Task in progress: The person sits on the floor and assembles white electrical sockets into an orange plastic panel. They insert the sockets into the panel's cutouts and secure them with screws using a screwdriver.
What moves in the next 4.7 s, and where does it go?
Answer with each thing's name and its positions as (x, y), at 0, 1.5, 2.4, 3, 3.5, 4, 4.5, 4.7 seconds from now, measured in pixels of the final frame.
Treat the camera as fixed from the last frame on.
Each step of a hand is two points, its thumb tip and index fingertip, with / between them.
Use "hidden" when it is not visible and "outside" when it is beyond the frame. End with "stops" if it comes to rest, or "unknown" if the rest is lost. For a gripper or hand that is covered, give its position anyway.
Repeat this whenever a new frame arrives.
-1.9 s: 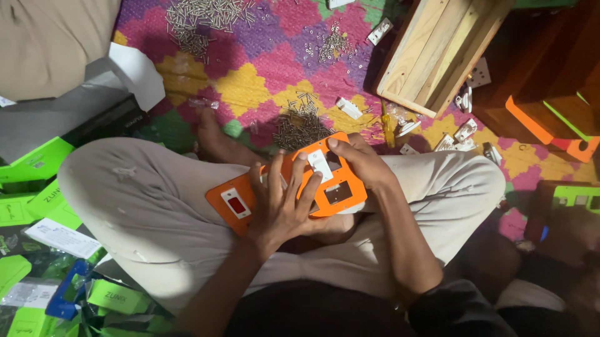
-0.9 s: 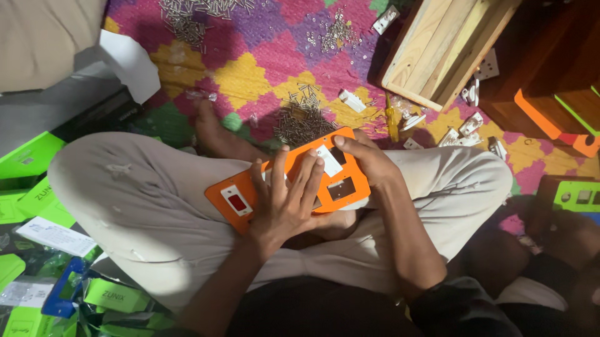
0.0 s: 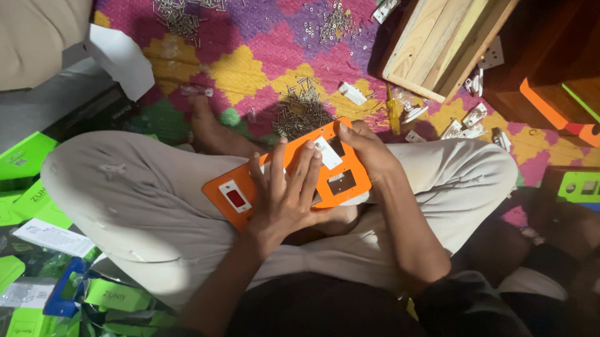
orange plastic panel: (289, 175) (287, 169) (287, 170) (286, 171) (288, 171) (287, 170) (325, 184) (262, 172)
white switch module: (327, 153) (319, 136) (317, 140) (316, 140) (318, 141) (319, 139) (310, 132) (280, 116)
left hand: (348, 215)/(313, 154) (346, 210)/(331, 136) (337, 196)/(328, 141) (336, 197)/(327, 142) (336, 197)/(330, 142) (336, 192)/(303, 127) (349, 236)/(293, 116) (293, 173)/(276, 104)
right hand: (341, 127)/(329, 142) (423, 75)/(423, 65) (340, 98)/(339, 97) (317, 139)/(315, 126) (317, 135)/(311, 108) (355, 52)/(356, 44) (328, 22)/(330, 22) (328, 31)/(337, 28)

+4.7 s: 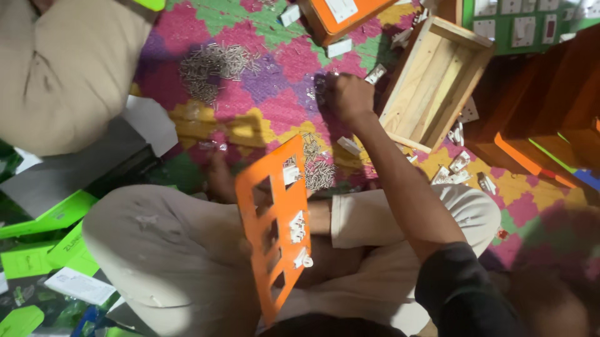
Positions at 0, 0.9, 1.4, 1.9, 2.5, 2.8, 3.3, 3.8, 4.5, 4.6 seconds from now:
orange plastic panel: (277, 223) hidden hidden (281, 216) (285, 217) (288, 217) (284, 217) (283, 217) (280, 218) (276, 218)
white switch module: (292, 174) hidden hidden (297, 175) (304, 179) (305, 178) (303, 178) (303, 178) (301, 178) (297, 177)
right hand: (327, 93)/(335, 90) (321, 177)/(319, 168) (316, 177)/(318, 172) (336, 183)/(326, 167) (319, 180)/(323, 171) (321, 180)/(321, 171) (326, 184)/(326, 168) (324, 184)/(322, 174) (323, 202)/(318, 175) (329, 203)/(318, 190)

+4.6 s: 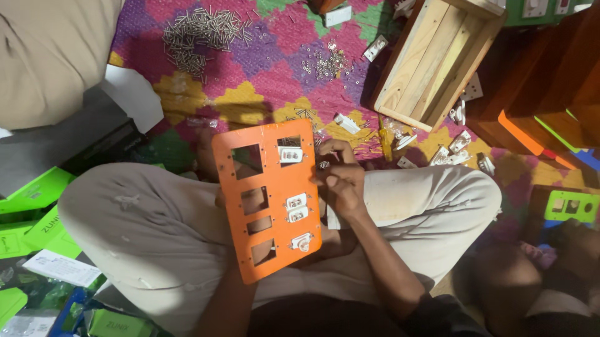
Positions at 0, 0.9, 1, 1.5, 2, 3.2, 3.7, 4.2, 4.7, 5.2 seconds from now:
orange plastic panel: (269, 198) (262, 198) (256, 197) (292, 197) (285, 194) (275, 197) stops
white switch module: (291, 154) (282, 154) (273, 151) (269, 155) (297, 154) (305, 157) stops
left hand: (268, 199)/(268, 153) (266, 200)/(266, 154) (263, 195)/(262, 148) (294, 199)/(250, 120) (335, 221)/(315, 158) (329, 222)/(312, 161) (323, 220)/(308, 161) (326, 223)/(307, 162) stops
right hand: (325, 182)/(313, 169) (327, 173)/(300, 155) (322, 177)/(294, 170) (286, 160)/(278, 143) (361, 131)/(363, 133) (318, 178)/(319, 172) (314, 174)/(319, 172) (312, 177)/(317, 175) (315, 186)/(316, 173) (315, 197)/(316, 182)

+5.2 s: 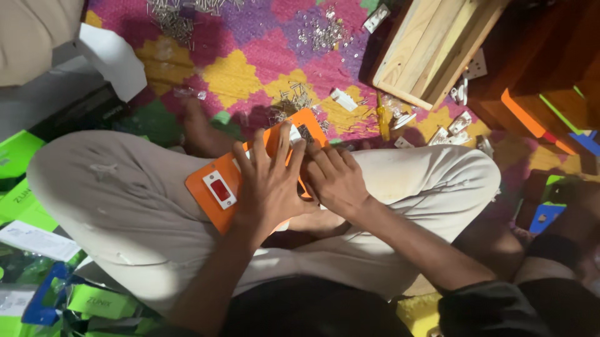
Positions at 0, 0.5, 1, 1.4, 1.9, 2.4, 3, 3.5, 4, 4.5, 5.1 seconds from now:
orange plastic panel: (262, 176) (264, 171) (266, 171) (265, 169) (264, 167) (263, 165) (275, 164) stops
left hand: (319, 202)/(298, 139) (306, 205)/(306, 135) (305, 201)/(298, 137) (315, 205)/(305, 131) (328, 204)/(313, 131) (325, 204)/(314, 132) (319, 197)/(325, 149) (327, 198)/(323, 153) (318, 194)/(321, 151) (314, 201)/(318, 154) (313, 198)/(308, 147)
right hand: (308, 175)/(310, 160) (315, 168)/(309, 150) (324, 167)/(310, 148) (320, 166)/(311, 151) (315, 167)/(314, 155) (313, 169)/(311, 160) (316, 151)/(312, 135) (315, 150)/(312, 144) (314, 151)/(309, 138) (314, 152)/(309, 138) (326, 134)/(315, 135)

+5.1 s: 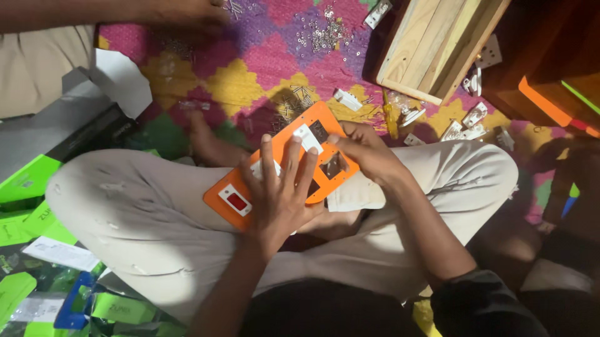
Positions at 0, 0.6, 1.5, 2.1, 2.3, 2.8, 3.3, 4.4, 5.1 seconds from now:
orange plastic panel: (282, 169) (284, 197) (293, 176) stops
left hand: (322, 200)/(312, 151) (293, 225)/(292, 167) (290, 216)/(297, 169) (292, 217)/(299, 169) (292, 216)/(299, 168) (293, 219)/(300, 170) (293, 220)/(300, 170) (291, 225)/(299, 172) (289, 227)/(299, 172)
right hand: (331, 136)/(321, 137) (340, 84)/(342, 107) (341, 39)/(340, 40) (314, 140)/(312, 134) (313, 144)/(313, 134) (318, 145)/(319, 138) (321, 147)/(325, 145) (318, 145)/(318, 138) (311, 145)/(308, 136)

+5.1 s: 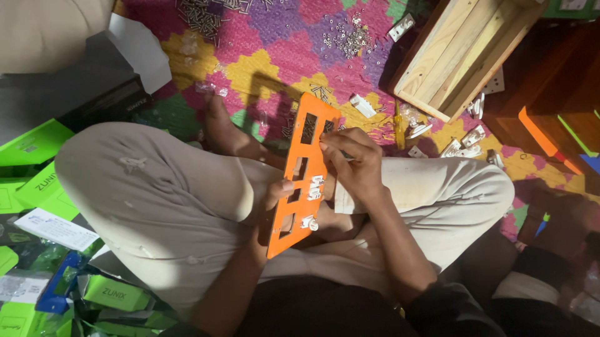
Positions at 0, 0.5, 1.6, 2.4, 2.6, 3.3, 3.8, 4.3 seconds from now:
orange plastic panel: (303, 174) (303, 175) (303, 176) (309, 182) (310, 185) (323, 197) (321, 202) (319, 197)
left hand: (298, 224)/(308, 171) (296, 226)/(306, 171) (295, 228)/(305, 170) (296, 227)/(308, 165) (301, 218)/(313, 157) (327, 212)/(324, 155) (326, 210)/(324, 154) (321, 202)/(318, 152)
right hand: (325, 146)/(324, 137) (323, 147)/(324, 137) (334, 146)/(329, 139) (334, 142)/(332, 144) (331, 144)/(330, 141) (339, 145)/(332, 148) (335, 146)/(330, 145) (331, 153)/(326, 143)

